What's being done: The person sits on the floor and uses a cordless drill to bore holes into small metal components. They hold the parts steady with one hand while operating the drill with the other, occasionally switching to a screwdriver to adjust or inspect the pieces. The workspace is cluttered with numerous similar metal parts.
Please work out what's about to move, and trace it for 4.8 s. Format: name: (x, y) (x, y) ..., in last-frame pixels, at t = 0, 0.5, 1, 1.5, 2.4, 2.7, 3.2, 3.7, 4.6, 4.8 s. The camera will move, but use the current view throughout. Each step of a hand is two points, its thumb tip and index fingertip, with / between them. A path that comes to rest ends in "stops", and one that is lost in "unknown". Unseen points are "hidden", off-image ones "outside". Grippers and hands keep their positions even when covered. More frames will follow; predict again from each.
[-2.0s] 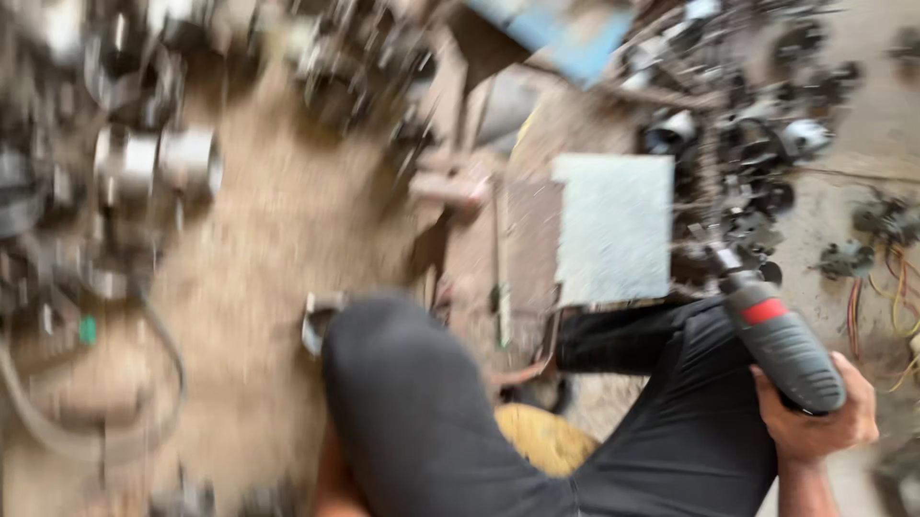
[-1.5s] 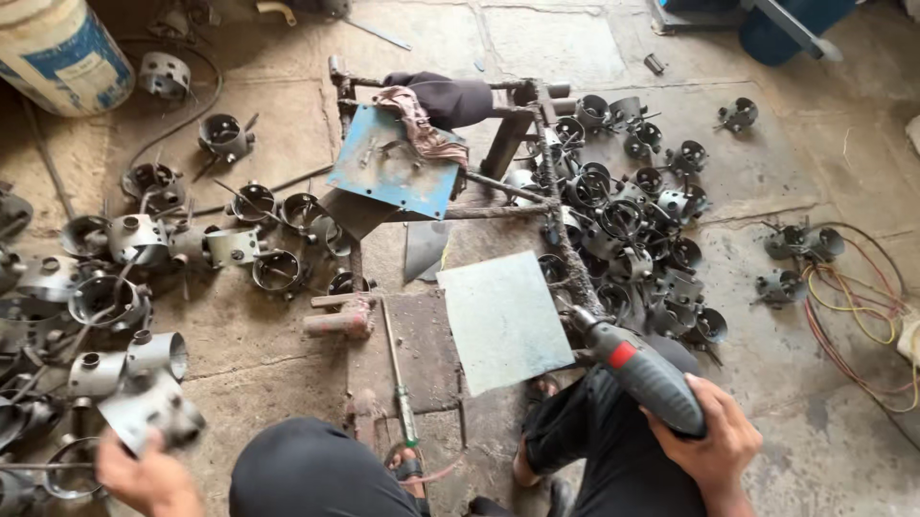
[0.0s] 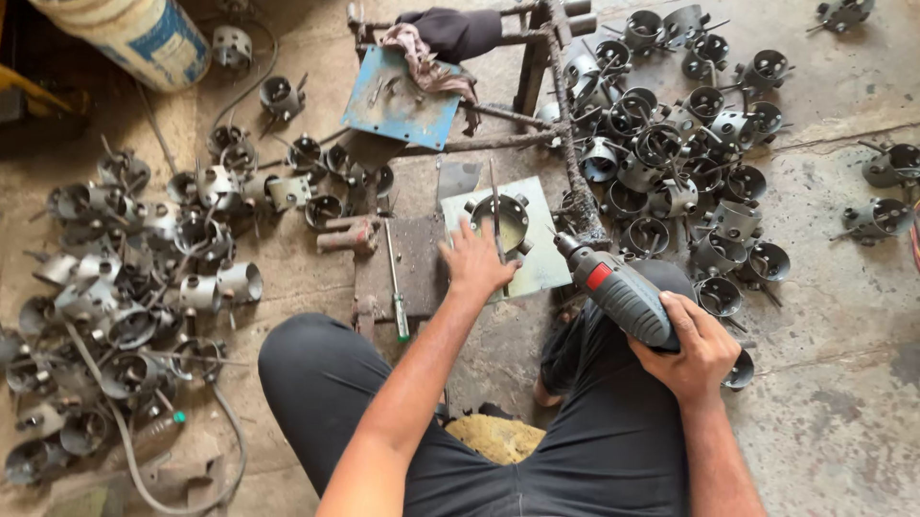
grey electric drill with red band: (618, 294) (606, 296) (606, 293) (618, 289) (611, 281) (584, 224) (558, 202) stops
perforated metal cylinder with rods: (497, 227) (499, 223) (500, 218) (502, 217) (505, 219) (506, 222) (510, 222) stops
left hand: (519, 263)/(484, 218) (524, 258)/(489, 191) (526, 256)/(492, 188) (527, 256)/(490, 185) (525, 256)/(496, 186) (522, 259)/(503, 189) stops
right hand: (638, 323)/(665, 294) (623, 322)/(647, 288) (619, 326)/(647, 277) (632, 328)/(662, 289) (627, 317)/(647, 281) (621, 241)/(618, 198) (584, 234)/(571, 180) (588, 222)/(573, 179) (600, 221)/(567, 176) (602, 223)/(562, 173)

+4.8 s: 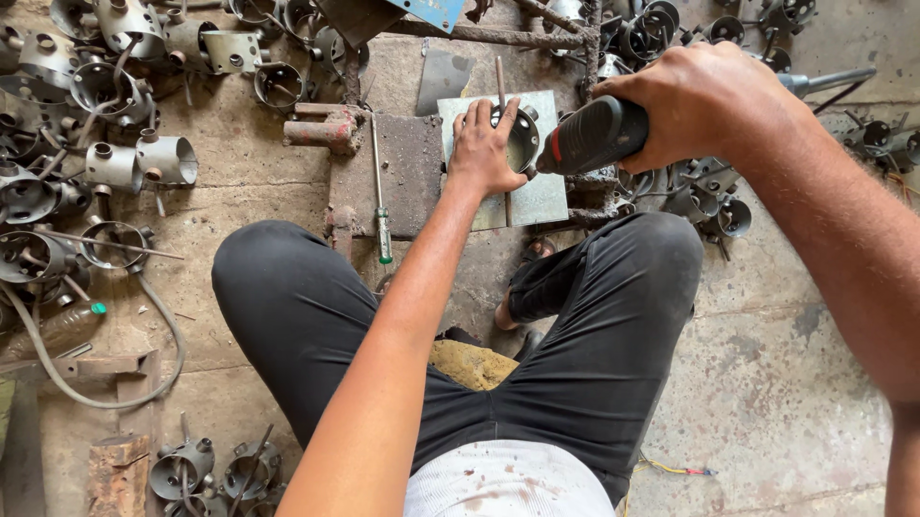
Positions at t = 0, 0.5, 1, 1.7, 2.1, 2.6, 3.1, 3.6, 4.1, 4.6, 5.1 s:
grey electric drill with red band: (595, 136) (590, 137) (587, 134) (582, 137) (585, 130) (577, 137) (582, 136) (588, 139) (635, 126) (629, 140) (638, 134)
right hand: (636, 167)/(604, 96) (627, 163)/(596, 96) (625, 164)/(601, 103) (638, 181)/(585, 84) (634, 140)/(594, 77) (607, 165)/(595, 106) (611, 169)/(597, 99) (618, 175)/(605, 101) (661, 165)/(662, 84) (648, 179)/(653, 105) (661, 171)/(667, 95)

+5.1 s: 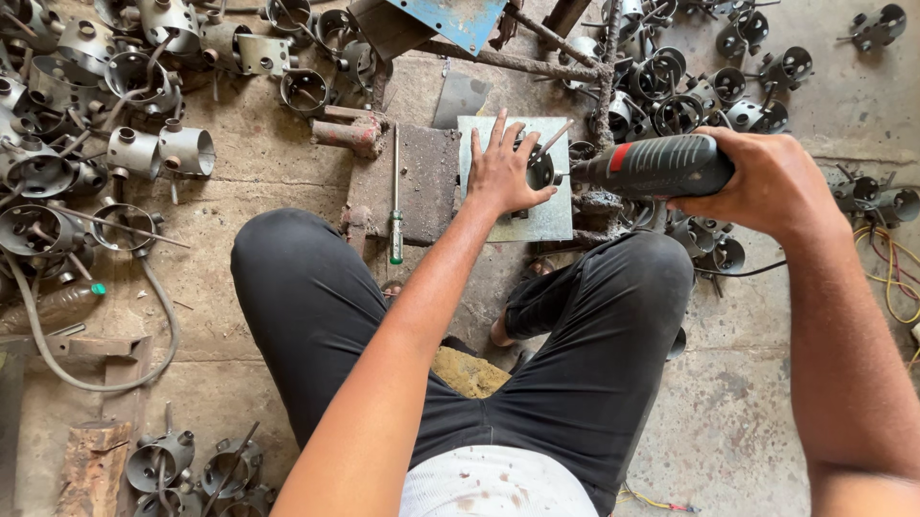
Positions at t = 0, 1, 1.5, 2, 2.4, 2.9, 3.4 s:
grey electric drill with red band: (658, 167) (630, 127) (623, 131) (626, 135) (625, 137) (617, 140) (612, 151)
right hand: (678, 203)/(689, 133) (656, 171)/(667, 100) (644, 167)/(656, 104) (650, 169)/(660, 109) (652, 173)/(654, 113) (651, 168)/(647, 113) (643, 174)/(638, 127)

